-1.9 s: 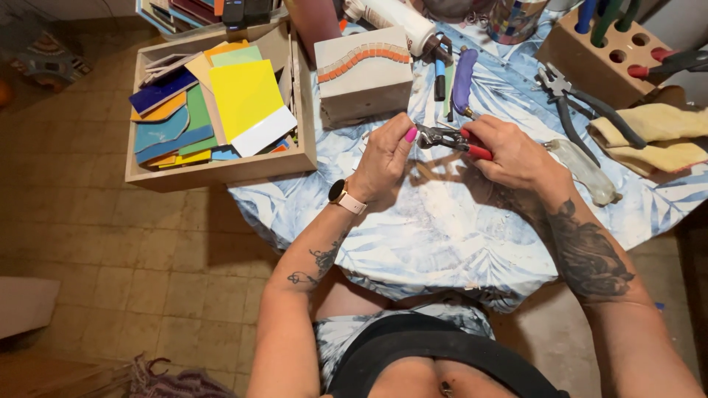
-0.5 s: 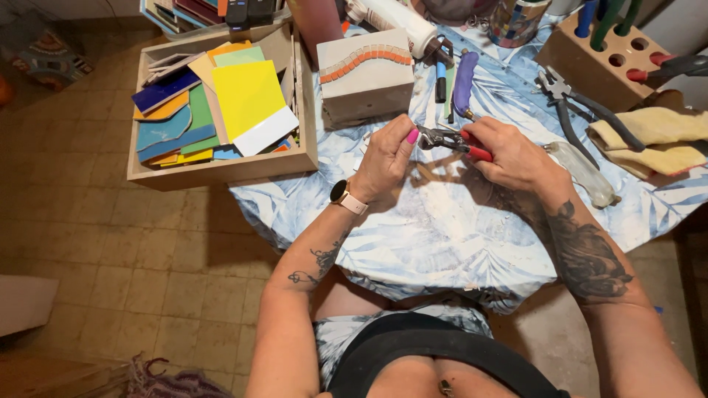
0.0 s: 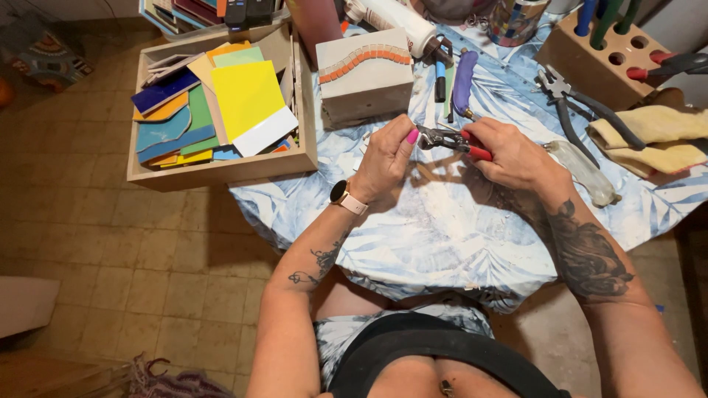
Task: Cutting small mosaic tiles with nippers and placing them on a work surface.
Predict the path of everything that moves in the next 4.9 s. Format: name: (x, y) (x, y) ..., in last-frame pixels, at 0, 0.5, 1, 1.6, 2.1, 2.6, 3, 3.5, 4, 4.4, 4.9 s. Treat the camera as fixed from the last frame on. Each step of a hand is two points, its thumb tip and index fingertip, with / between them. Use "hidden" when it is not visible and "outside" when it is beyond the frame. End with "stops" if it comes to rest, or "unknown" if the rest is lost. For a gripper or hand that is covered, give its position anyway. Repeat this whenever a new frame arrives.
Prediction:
red-handled tile nippers: (460, 143) (463, 141) (475, 154) (476, 186) stops
small white petal-shaped tile: (423, 138) (423, 138) hidden hidden hidden hidden (349, 196) (346, 209) stops
left hand: (414, 133)/(412, 146) (412, 133)/(413, 145) (411, 130)/(412, 143) (413, 130)/(416, 138) (379, 204)/(389, 200) (304, 224)/(318, 210) (300, 210)/(297, 196) (309, 209)/(300, 201) stops
right hand: (478, 159)/(462, 132) (481, 159)/(468, 137) (485, 182)/(485, 145) (458, 206)/(481, 159) (394, 195)/(385, 192) (349, 196)/(339, 186) (341, 197)/(339, 181) (334, 207)/(341, 200) (333, 207)/(338, 200) stops

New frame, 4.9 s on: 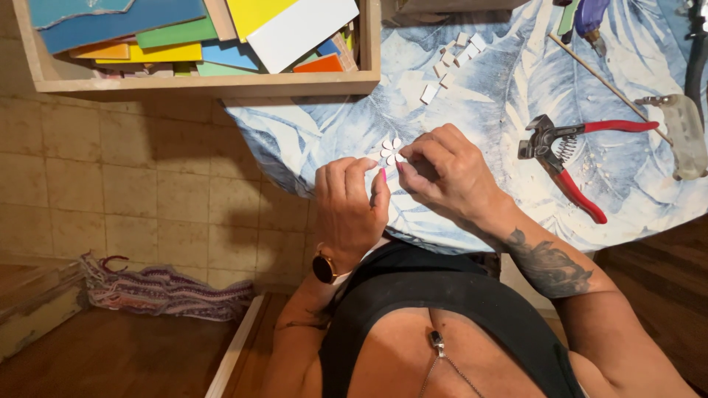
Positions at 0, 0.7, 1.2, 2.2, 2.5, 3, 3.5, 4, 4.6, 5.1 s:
red-handled tile nippers: (568, 148) (568, 148) (568, 148) (568, 148) (568, 148) (568, 148) (571, 154) outside outside outside
left hand: (380, 171)/(372, 161) (382, 169)/(372, 159) (380, 168)/(371, 160) (382, 168)/(372, 159) (382, 168)/(373, 160) (465, 242)/(444, 241) (532, 267)/(542, 266) (516, 239)/(492, 185) (668, 240)/(697, 175) (546, 230)/(549, 191)
right hand: (399, 165)/(406, 155) (399, 166)/(406, 157) (398, 166)/(406, 157) (399, 166)/(407, 157) (399, 165)/(407, 157) (522, 179)/(560, 167) (557, 186)/(587, 191) outside outside outside

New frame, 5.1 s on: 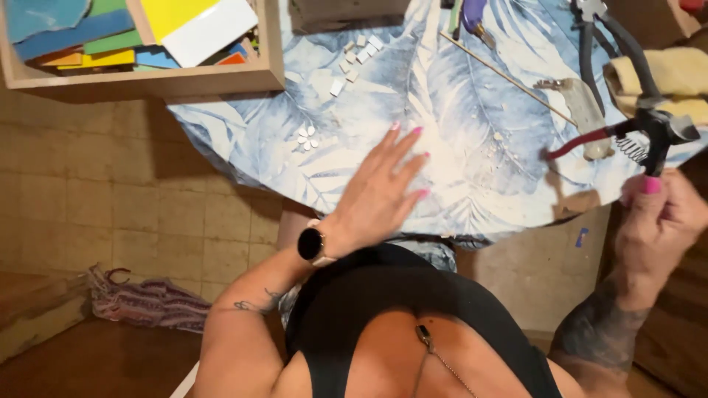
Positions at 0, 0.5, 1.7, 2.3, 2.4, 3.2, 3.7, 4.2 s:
red-handled tile nippers: (635, 144) (628, 136) (592, 122) (564, 54) (539, 38) (522, 47) (518, 43) (502, 80)
small white tile piece: hidden hidden hidden hidden (482, 83) (462, 94) hidden hidden
left hand: (428, 187)/(429, 152) (353, 61)/(337, 47) (360, 41)/(366, 38) (474, 96)/(468, 86) (477, 94)/(475, 75) (465, 102)/(463, 93) (459, 105)/(448, 103) (436, 73)/(435, 94)
right hand: (652, 177)/(625, 194) (642, 171)/(602, 155) (596, 143)/(609, 126) (513, 91)/(522, 72) (492, 85)/(497, 73) (470, 92)/(488, 75) (470, 92)/(482, 84) (504, 102)/(495, 82)

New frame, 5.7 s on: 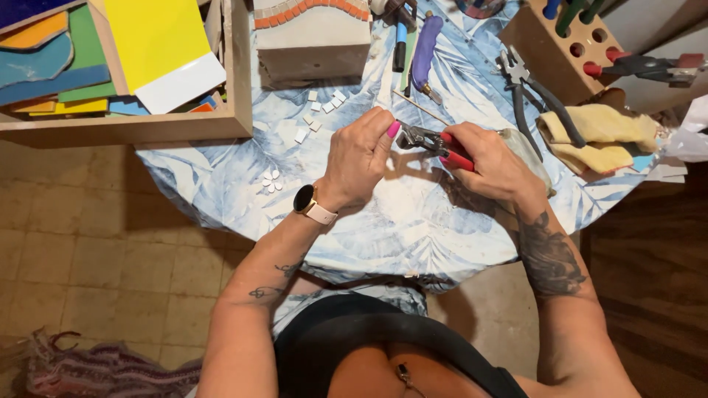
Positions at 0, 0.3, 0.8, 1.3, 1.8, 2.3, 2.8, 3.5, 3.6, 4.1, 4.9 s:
small white tile piece: (399, 134) (400, 137) (398, 142) (399, 144) (398, 145) (396, 141) (404, 141) (404, 147) (404, 147) (405, 149) (400, 139)
left hand: (394, 125)/(387, 143) (394, 129)/(388, 148) (394, 134)/(388, 150) (396, 135)/(388, 151) (394, 136)/(388, 151) (391, 132)/(387, 148) (399, 134)/(389, 149) (398, 136)/(393, 151) (399, 140)/(392, 150) (400, 138)/(394, 152) (395, 132)/(391, 143)

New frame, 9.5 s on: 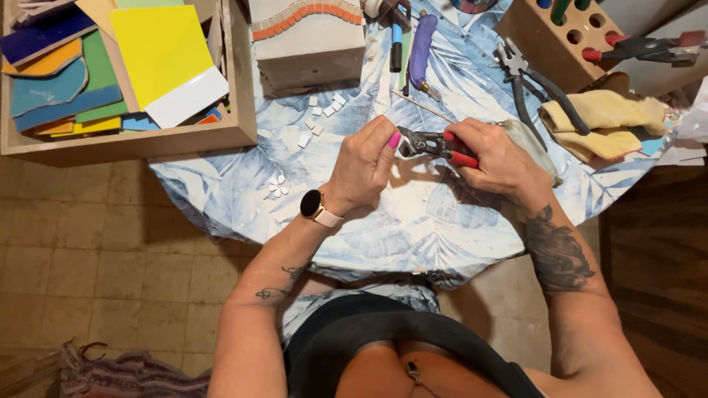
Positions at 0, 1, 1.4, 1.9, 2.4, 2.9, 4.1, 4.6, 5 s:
red-handled tile nippers: (445, 146) (445, 145) (444, 149) (445, 148) (447, 147) (444, 155) (445, 147) (451, 127) (446, 126)
left hand: (396, 136)/(395, 146) (394, 139)/(391, 150) (394, 139)/(389, 151) (394, 136)/(391, 151) (394, 141)/(392, 153) (394, 150)/(396, 157) (391, 134)/(389, 149) (370, 153)/(359, 165) (276, 103)/(260, 116)
right hand: (453, 163)/(444, 135) (452, 161)/(444, 135) (452, 165)/(441, 135) (453, 164)/(443, 134) (453, 163)/(444, 138) (455, 171)/(442, 139) (453, 160)/(444, 137) (454, 145)/(452, 118) (452, 144)/(450, 117)

